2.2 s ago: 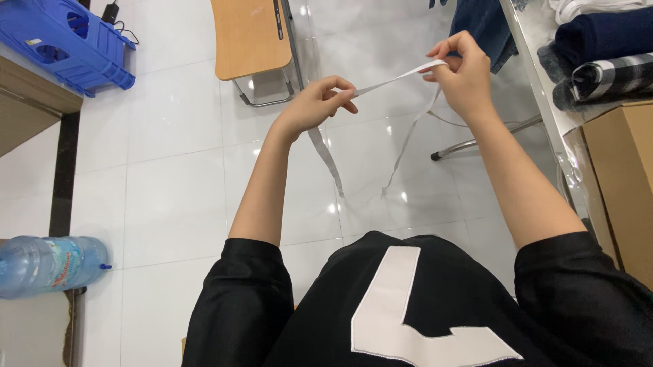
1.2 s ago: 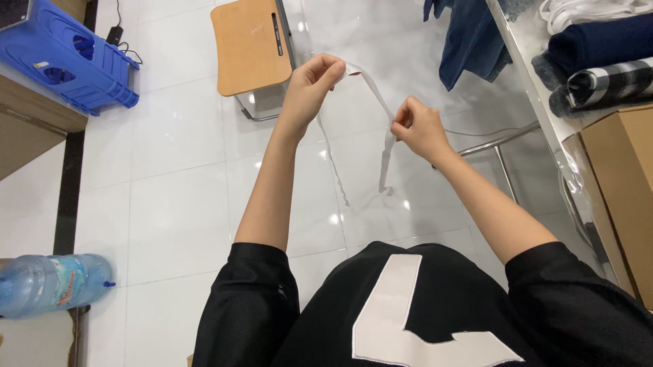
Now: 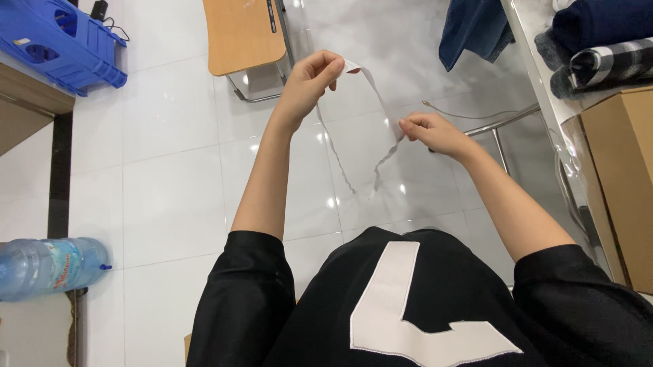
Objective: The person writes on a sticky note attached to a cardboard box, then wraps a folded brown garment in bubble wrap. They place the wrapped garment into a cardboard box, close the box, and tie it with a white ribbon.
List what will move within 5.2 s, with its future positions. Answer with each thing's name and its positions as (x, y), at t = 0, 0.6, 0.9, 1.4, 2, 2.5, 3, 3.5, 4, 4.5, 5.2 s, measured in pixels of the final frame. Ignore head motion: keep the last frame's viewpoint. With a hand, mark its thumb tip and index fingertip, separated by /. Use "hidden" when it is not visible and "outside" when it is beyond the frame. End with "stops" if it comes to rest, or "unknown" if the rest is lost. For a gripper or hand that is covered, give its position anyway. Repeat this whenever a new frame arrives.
white ribbon: (372, 86) (403, 103) (431, 118) (591, 169) outside outside outside outside outside outside outside
flat brown cardboard box: (622, 178) (622, 178) (622, 178) (622, 178) (622, 178) (622, 178) (622, 178) outside outside outside outside
left hand: (341, 61)/(340, 75) (365, 81)/(361, 93) (385, 100)/(385, 101) (540, 106)/(524, 107) outside outside outside outside outside outside outside
right hand: (399, 119)/(411, 140) (439, 121)/(450, 133) (479, 132)/(482, 140) outside/(646, 246) outside outside outside outside outside outside outside

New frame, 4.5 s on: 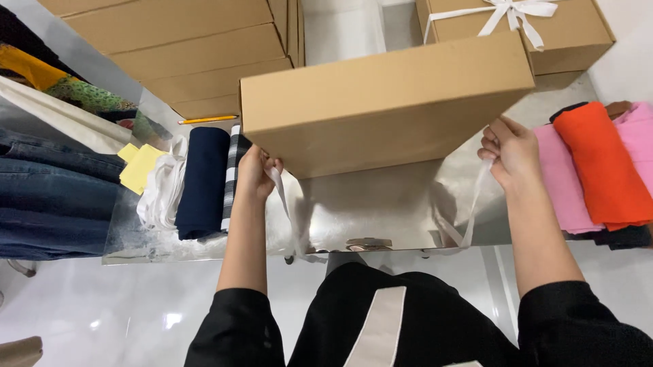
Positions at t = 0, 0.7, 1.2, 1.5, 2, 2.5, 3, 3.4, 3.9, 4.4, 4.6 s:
white ribbon: (280, 186) (489, 150) (433, 153) (409, 153) (387, 159) (387, 162) (345, 158) (359, 150) (360, 174) stops
left hand: (265, 138)/(269, 142) (266, 145)/(273, 149) (297, 169)/(304, 163) (342, 163)/(348, 158) (387, 159)/(383, 166) (392, 158)/(389, 165) (386, 170)/(386, 168) (380, 175)/(381, 169) (364, 179)/(368, 164) (357, 175)/(360, 179) (361, 166)/(362, 184)
right hand: (486, 127)/(495, 130) (502, 140)/(480, 144) (416, 169)/(409, 171) (389, 163)/(386, 160) (382, 165)/(381, 159) (385, 169)/(391, 170) (361, 159)/(360, 158) (366, 148)/(363, 148) (375, 181)/(369, 180) (373, 182)/(369, 182) (379, 179)/(376, 183)

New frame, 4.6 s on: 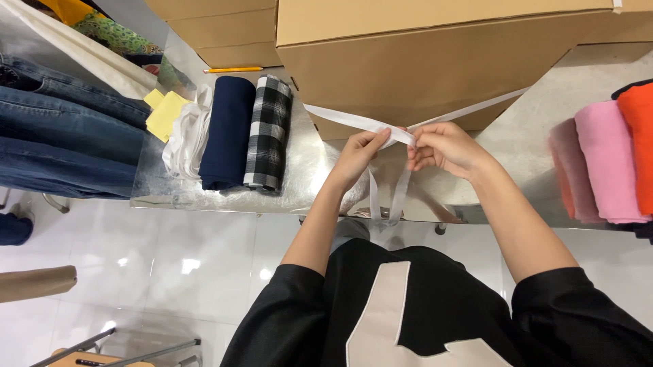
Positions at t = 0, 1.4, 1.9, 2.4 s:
white ribbon: (400, 136) (408, 107) (406, 103) (401, 88)
left hand: (399, 123)/(398, 143) outside outside (413, 94)/(397, 94)
right hand: (413, 142)/(409, 145) (410, 115)/(413, 125) (412, 108)/(414, 117) (411, 108)/(415, 118)

